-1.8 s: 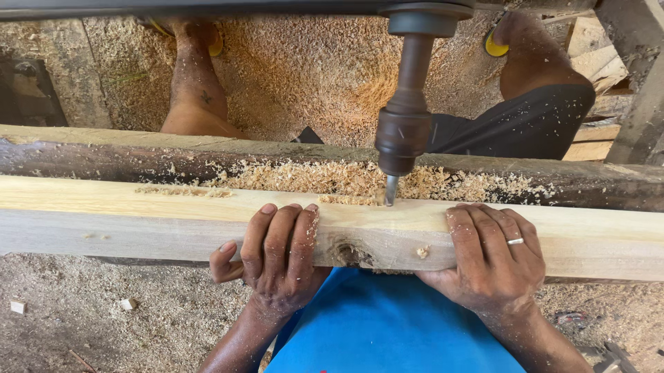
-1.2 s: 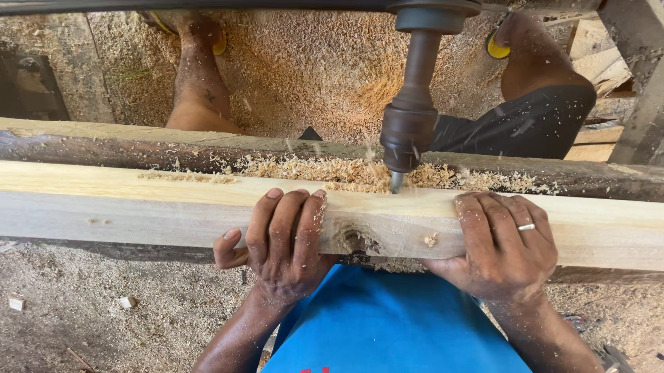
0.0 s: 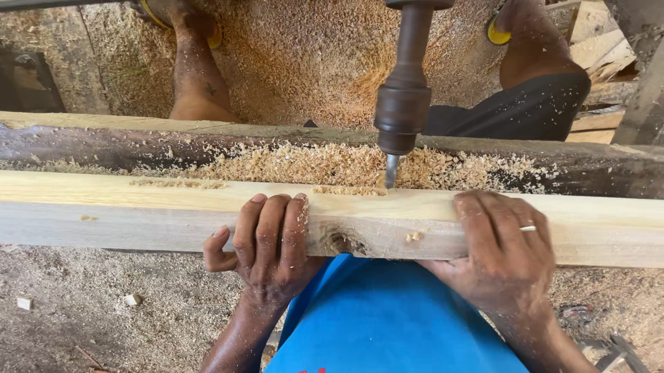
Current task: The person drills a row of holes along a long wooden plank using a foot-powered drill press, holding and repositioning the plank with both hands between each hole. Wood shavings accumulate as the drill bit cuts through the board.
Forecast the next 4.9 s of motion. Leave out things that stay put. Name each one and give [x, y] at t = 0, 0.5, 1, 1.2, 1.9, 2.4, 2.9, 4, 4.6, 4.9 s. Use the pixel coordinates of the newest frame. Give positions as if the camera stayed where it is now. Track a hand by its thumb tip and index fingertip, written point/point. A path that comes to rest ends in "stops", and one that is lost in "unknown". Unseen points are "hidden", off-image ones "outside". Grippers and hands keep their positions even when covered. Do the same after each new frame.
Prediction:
long pale wooden plank: [345, 221] [337, 214] [338, 214] [338, 212] [338, 205] [341, 196] [340, 213] [342, 209] [344, 199] [343, 195]
left hand: [338, 227]/[300, 202] [330, 222]/[293, 195] [324, 218]/[306, 190] [323, 212]/[308, 189] [330, 209]/[306, 182] [329, 196]/[308, 169] [332, 214]/[304, 189] [329, 210]/[310, 183] [324, 202]/[313, 172] [337, 197]/[307, 166]
right hand: [405, 246]/[462, 205] [401, 242]/[462, 198] [403, 240]/[461, 196] [403, 238]/[460, 192] [407, 229]/[466, 189] [408, 221]/[470, 171] [409, 233]/[459, 191] [423, 225]/[468, 187] [414, 221]/[473, 175] [415, 228]/[474, 172]

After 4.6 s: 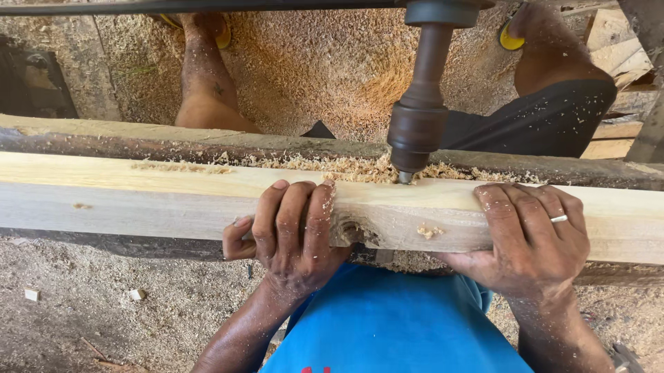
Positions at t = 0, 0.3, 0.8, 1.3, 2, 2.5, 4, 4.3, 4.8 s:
long pale wooden plank: [353, 212] [352, 208] [344, 216] [354, 208] [362, 207] [369, 213] [380, 214] [385, 213] [379, 210]
left hand: [333, 214]/[323, 185] [346, 209]/[318, 179] [353, 218]/[304, 188] [366, 218]/[321, 175] [390, 234]/[330, 177] [401, 235]/[341, 183] [412, 238]/[355, 190] [411, 236]/[362, 193] [386, 245]/[309, 182]
right hand: [423, 236]/[485, 193] [423, 242]/[486, 189] [410, 247]/[472, 200] [432, 241]/[483, 197] [453, 250]/[489, 200] [457, 255]/[497, 200] [472, 254]/[510, 199] [481, 256]/[517, 200] [484, 256]/[520, 197]

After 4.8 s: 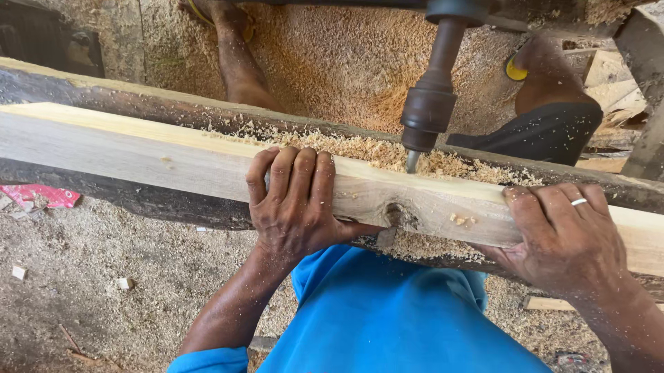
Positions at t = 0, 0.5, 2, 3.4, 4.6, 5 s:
long pale wooden plank: [382, 197] [384, 200] [393, 191] [394, 212] [402, 196] [405, 214]
left hand: [386, 228]/[321, 160] [392, 235]/[324, 167] [404, 219]/[343, 155] [395, 238]/[338, 186] [413, 225]/[354, 164] [412, 241]/[357, 183]
right hand: [478, 253]/[514, 197] [474, 251]/[512, 198] [497, 239]/[537, 193] [491, 267]/[526, 210] [506, 243]/[549, 198] [510, 258]/[547, 210]

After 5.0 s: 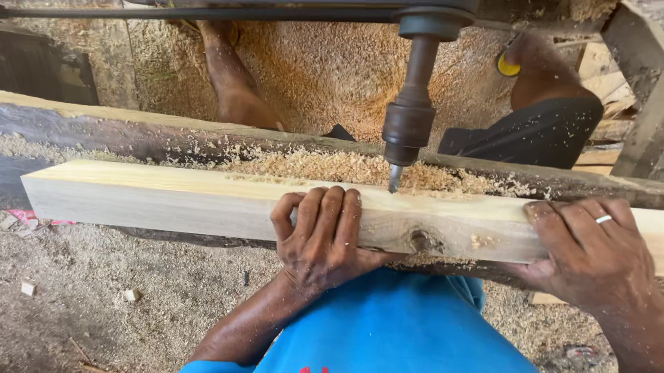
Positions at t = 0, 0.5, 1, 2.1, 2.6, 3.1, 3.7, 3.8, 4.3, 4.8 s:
long pale wooden plank: [396, 222] [390, 208] [384, 208] [381, 201] [380, 197] [365, 197] [331, 198] [350, 197] [334, 197] [392, 200]
left hand: [403, 250]/[346, 195] [394, 237]/[331, 177] [377, 239]/[319, 179] [388, 232]/[328, 170] [386, 242]/[333, 169] [366, 234]/[308, 162] [329, 236]/[269, 170] [352, 237]/[296, 166] [321, 231]/[268, 165] [396, 238]/[349, 167]
right hand: [504, 260]/[537, 211] [479, 254]/[524, 199] [465, 257]/[511, 202] [476, 239]/[528, 199] [468, 231]/[523, 192] [445, 234]/[498, 194] [416, 240]/[456, 194] [442, 229]/[486, 187] [407, 243]/[455, 200] [474, 235]/[536, 203]

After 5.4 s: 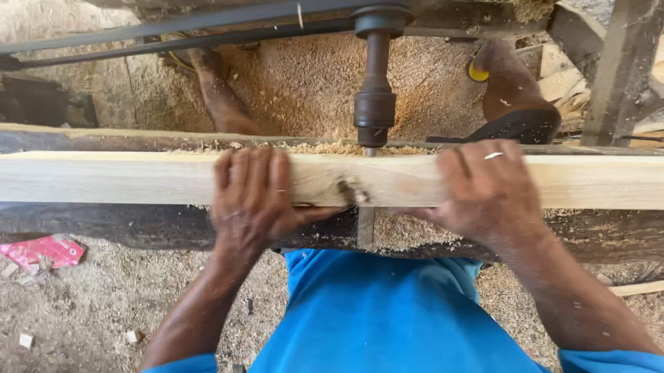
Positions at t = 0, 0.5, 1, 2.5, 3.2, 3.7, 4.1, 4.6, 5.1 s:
long pale wooden plank: [338, 180] [329, 180] [373, 185] [375, 182] [376, 181] [316, 179] [326, 223] [333, 230] [349, 228]
left hand: [335, 215]/[276, 155] [331, 216]/[280, 155] [386, 217]/[333, 156] [390, 213]/[338, 158] [393, 213]/[337, 159] [317, 206]/[259, 154] [327, 247]/[275, 218] [345, 256]/[286, 221] [351, 260]/[293, 212]
right hand: [403, 214]/[454, 170] [399, 210]/[454, 163] [451, 213]/[506, 172] [434, 217]/[498, 178] [435, 216]/[499, 174] [362, 214]/[423, 177] [382, 248]/[432, 214] [455, 248]/[522, 203] [349, 261]/[405, 206]

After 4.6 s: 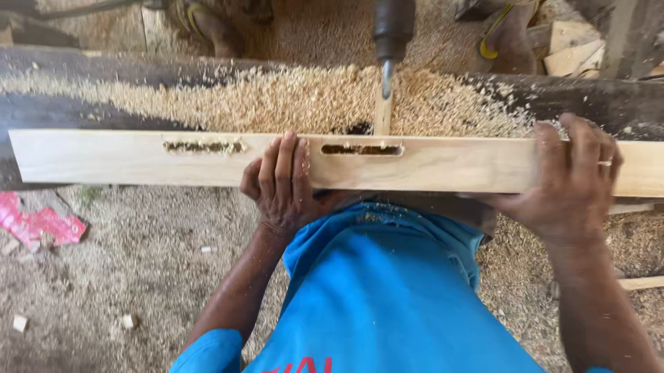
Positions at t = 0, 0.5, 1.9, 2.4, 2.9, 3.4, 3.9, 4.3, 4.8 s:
long pale wooden plank: [344, 163] [362, 154] [367, 146] [356, 138] [318, 140] [306, 135] stops
left hand: [356, 190]/[299, 145] [362, 192]/[306, 132] [291, 172]/[242, 107] [381, 173]/[346, 107] [372, 181]/[329, 106] [359, 176]/[322, 103] [353, 153]/[322, 106] [335, 152]/[324, 107] [350, 140]/[325, 107]
right hand: [469, 188]/[541, 131] [361, 193]/[420, 130] [377, 183]/[437, 120] [408, 175]/[472, 106] [419, 176]/[488, 118] [407, 160]/[481, 107] stops

